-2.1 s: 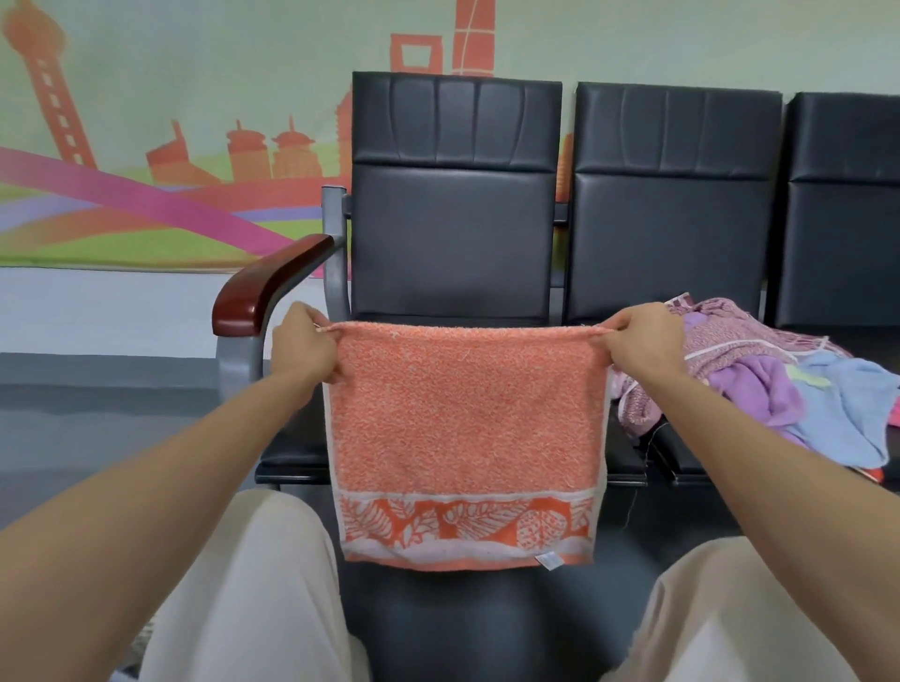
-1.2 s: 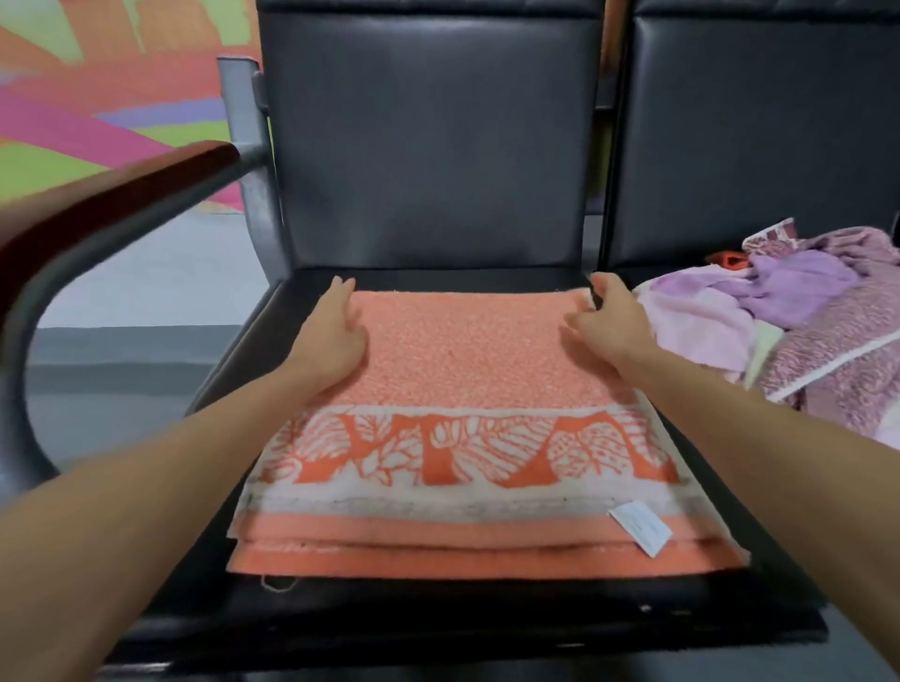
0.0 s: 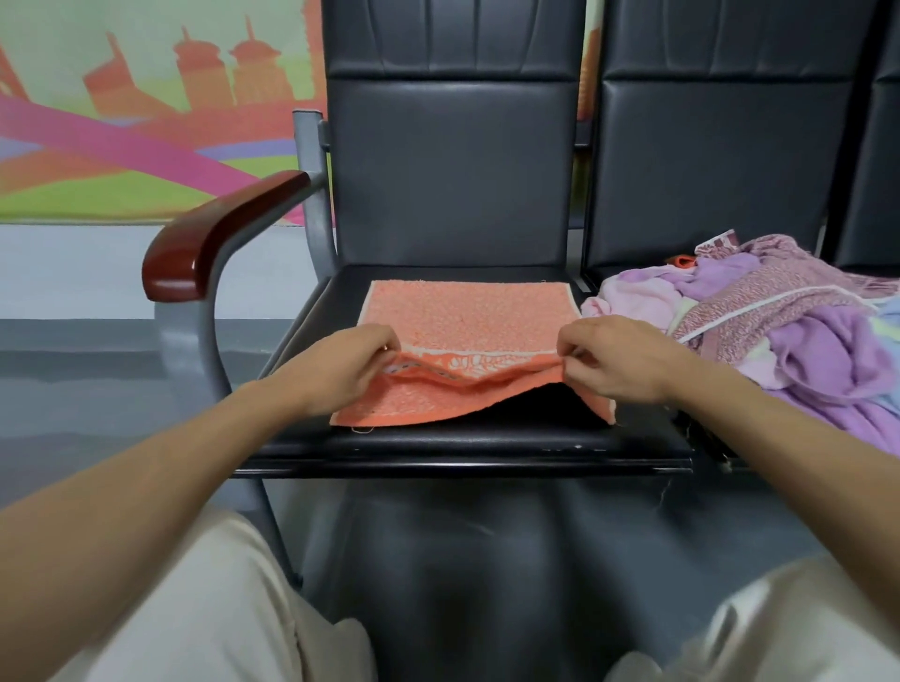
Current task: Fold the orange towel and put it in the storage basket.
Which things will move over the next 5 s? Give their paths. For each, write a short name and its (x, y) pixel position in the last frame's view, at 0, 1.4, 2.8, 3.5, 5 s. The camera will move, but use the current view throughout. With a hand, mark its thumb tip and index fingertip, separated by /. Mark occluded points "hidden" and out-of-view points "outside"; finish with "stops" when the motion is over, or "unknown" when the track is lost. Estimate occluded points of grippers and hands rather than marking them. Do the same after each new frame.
orange towel: (471, 349) (476, 350) (466, 364) (465, 381) (533, 393)
left hand: (393, 351)/(393, 359) (388, 376)/(367, 382) (364, 304)/(359, 292) (375, 333)/(369, 342) (510, 366)/(515, 368)
right hand: (565, 357)/(567, 362) (597, 372)/(601, 364) (569, 316)/(565, 303) (506, 385)/(502, 362) (567, 362)/(564, 373)

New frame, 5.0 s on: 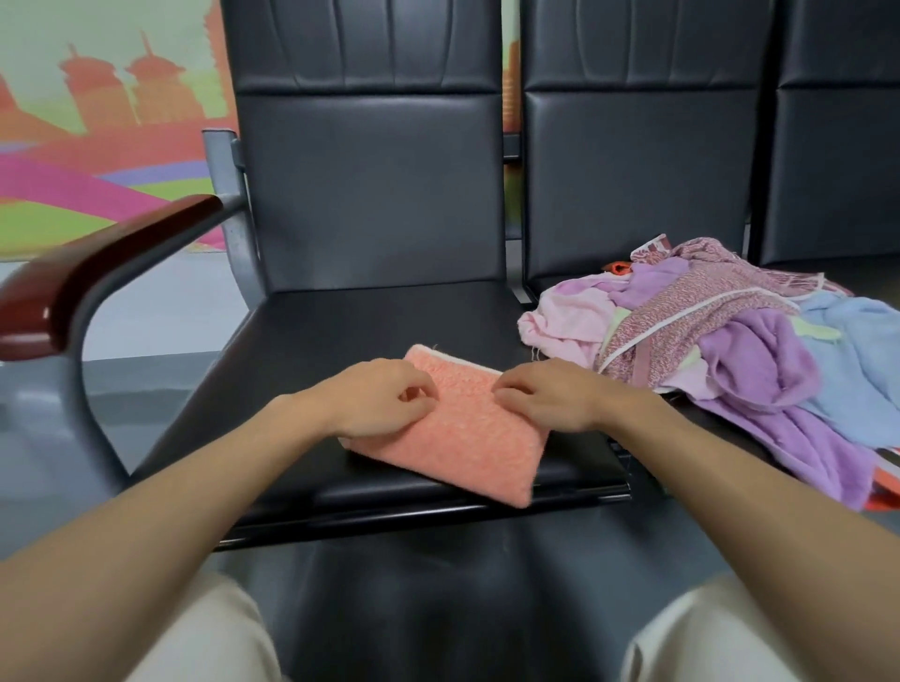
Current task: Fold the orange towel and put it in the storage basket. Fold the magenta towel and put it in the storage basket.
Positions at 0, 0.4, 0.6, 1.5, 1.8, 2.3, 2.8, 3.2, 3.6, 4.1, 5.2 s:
orange towel: (461, 426) (438, 423) (434, 419) (420, 416) (423, 425) (416, 415) (45, 463) outside outside outside hidden
left hand: (433, 400)/(441, 400) (401, 447)/(401, 424) (390, 493)/(411, 427) (371, 377)/(337, 404) (389, 402)/(350, 431) (378, 405)/(390, 336) outside outside outside outside (551, 350)/(557, 351)
right hand: (494, 390)/(495, 400) (464, 389)/(451, 380) (454, 465)/(457, 420) (469, 393)/(476, 392) (486, 424)/(463, 401) (470, 471)/(434, 426) (122, 488)/(114, 464) outside outside outside (632, 355)/(624, 360)

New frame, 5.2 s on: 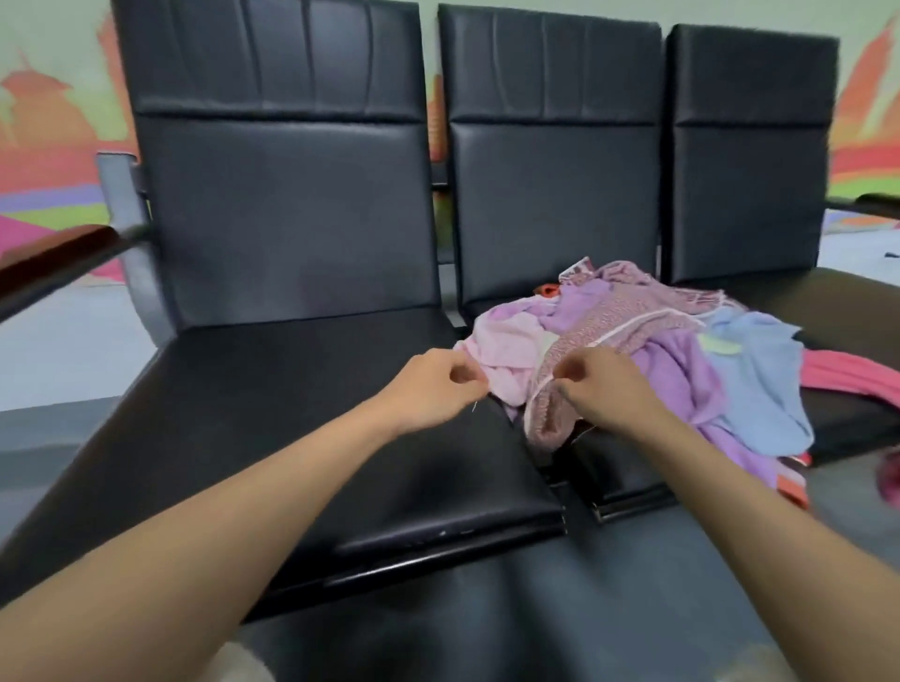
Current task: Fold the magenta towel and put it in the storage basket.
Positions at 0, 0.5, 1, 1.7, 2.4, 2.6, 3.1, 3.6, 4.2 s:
magenta towel: (607, 323) (601, 338) (522, 338) (494, 369) (418, 409) (380, 449) (413, 438) (364, 476) (363, 506)
left hand: (482, 384)/(488, 384) (544, 364)/(548, 378) (362, 344)/(394, 328) (355, 432)/(368, 395) (246, 388)/(258, 401) (236, 419)/(237, 442) (358, 400)/(347, 427) (203, 405)/(205, 424) (292, 439)/(279, 455)
right hand: (561, 383)/(555, 387) (589, 389)/(581, 387) (577, 339)/(586, 351) (419, 445)/(415, 444) (436, 456)/(448, 468) (417, 468)/(422, 482) (485, 430)/(517, 435) (469, 443)/(487, 452) (473, 431)/(499, 401)

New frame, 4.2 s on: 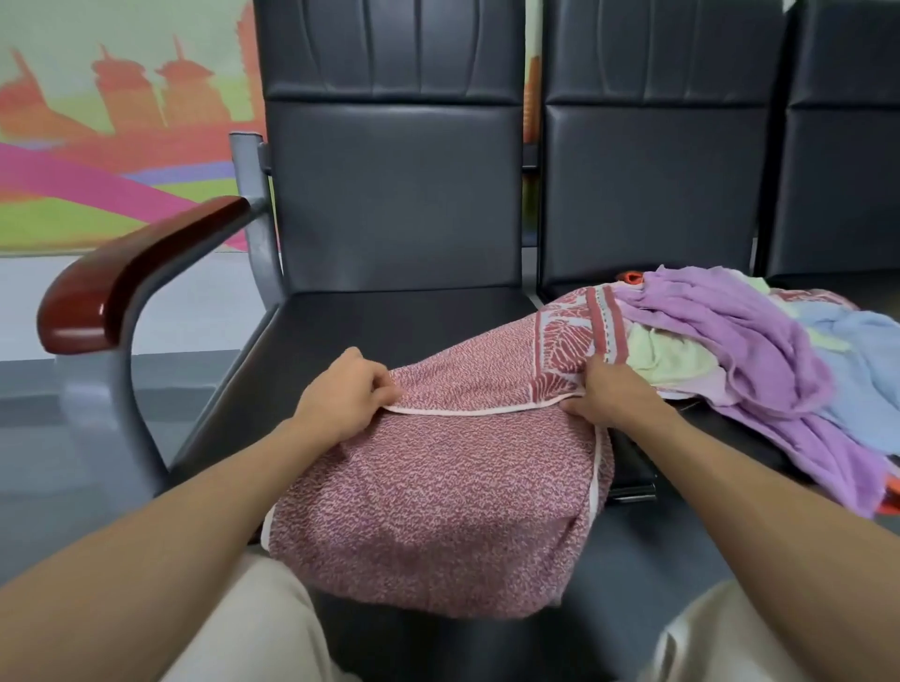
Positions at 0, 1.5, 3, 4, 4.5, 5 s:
magenta towel: (457, 457) (458, 452) (438, 389) (459, 490) (444, 472) (443, 477)
left hand: (403, 390)/(393, 402) (372, 437)/(313, 401) (137, 148)/(143, 146) (179, 231)/(173, 264) (213, 268)/(198, 295) (204, 288)/(196, 309)
right hand: (562, 400)/(587, 375) (562, 397)/(584, 397) (700, 139)/(704, 111) (684, 234)/(682, 240) (661, 277)/(652, 290) (653, 284)/(650, 302)

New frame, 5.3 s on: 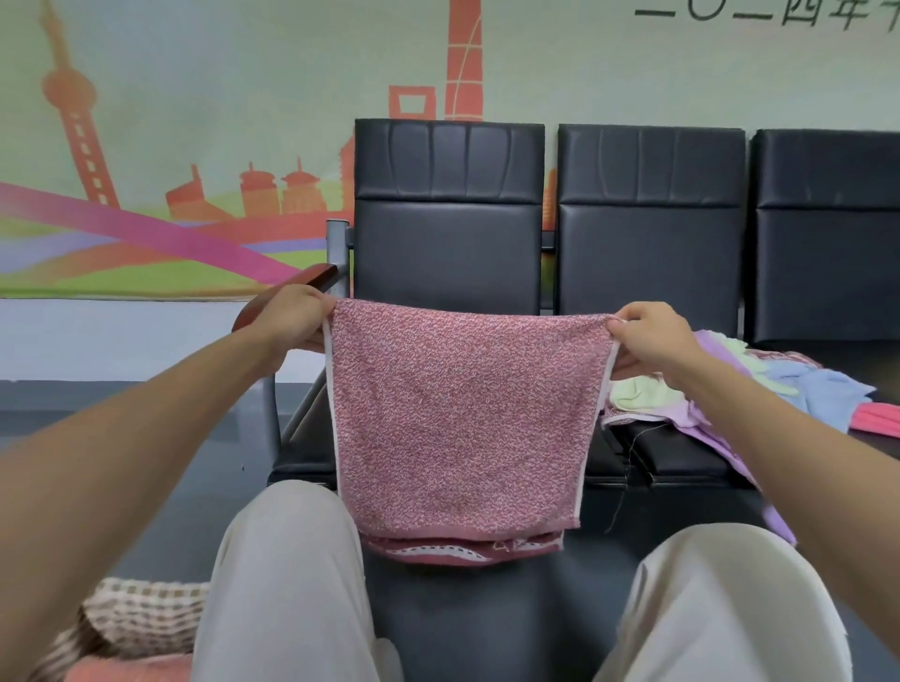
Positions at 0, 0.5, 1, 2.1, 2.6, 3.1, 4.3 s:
magenta towel: (464, 429) (451, 418) (466, 456) (464, 443) (461, 409) (454, 386) (451, 386)
left hand: (335, 299)/(346, 320) (336, 297)/(331, 285) (337, 316)/(331, 308) (359, 328)/(363, 334) (397, 351)/(397, 330) (390, 393)/(392, 391) (375, 404)/(385, 402)
right hand: (617, 328)/(605, 336) (620, 325)/(617, 318) (610, 331)/(612, 333) (571, 342)/(576, 342) (522, 342)/(531, 336) (495, 390)/(500, 392) (555, 413)/(558, 412)

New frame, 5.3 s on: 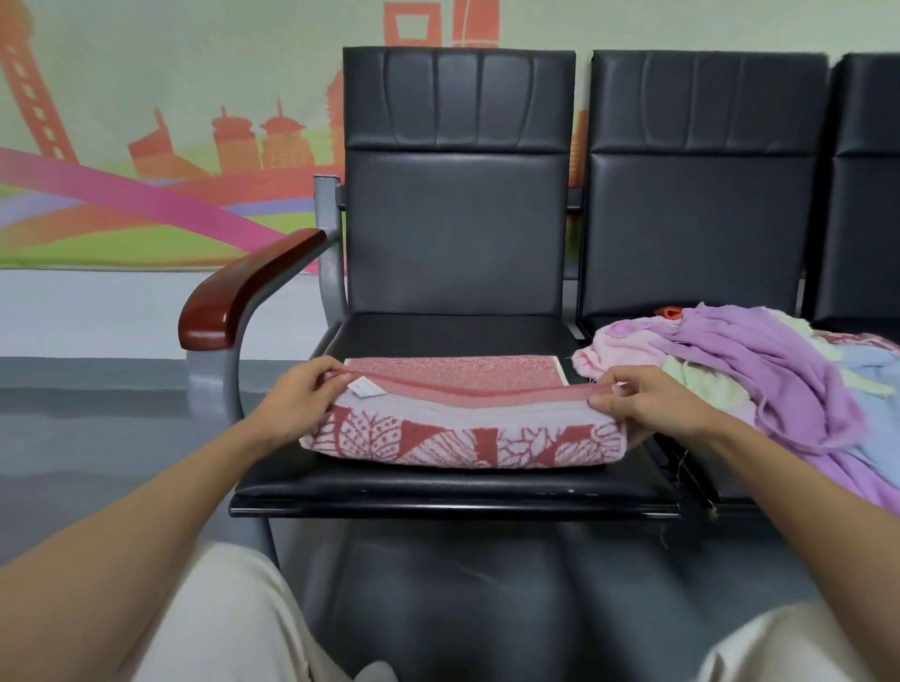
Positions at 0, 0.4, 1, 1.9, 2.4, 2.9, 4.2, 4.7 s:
magenta towel: (461, 412) (459, 393) (458, 401) (468, 418) (524, 411) (536, 418) (490, 407) (492, 414)
left hand: (351, 372)/(354, 380) (362, 323)/(360, 328) (368, 356)/(356, 341) (375, 360)/(377, 361) (530, 334)/(544, 311) (539, 371)/(560, 370) (436, 423)/(448, 397) (452, 373)/(438, 368)
right hand: (590, 403)/(597, 407) (555, 335)/(556, 339) (541, 357)/(541, 342) (509, 425)/(506, 397) (608, 370)/(598, 364) (605, 390)/(600, 395) (530, 441)/(527, 411) (530, 392)/(542, 400)

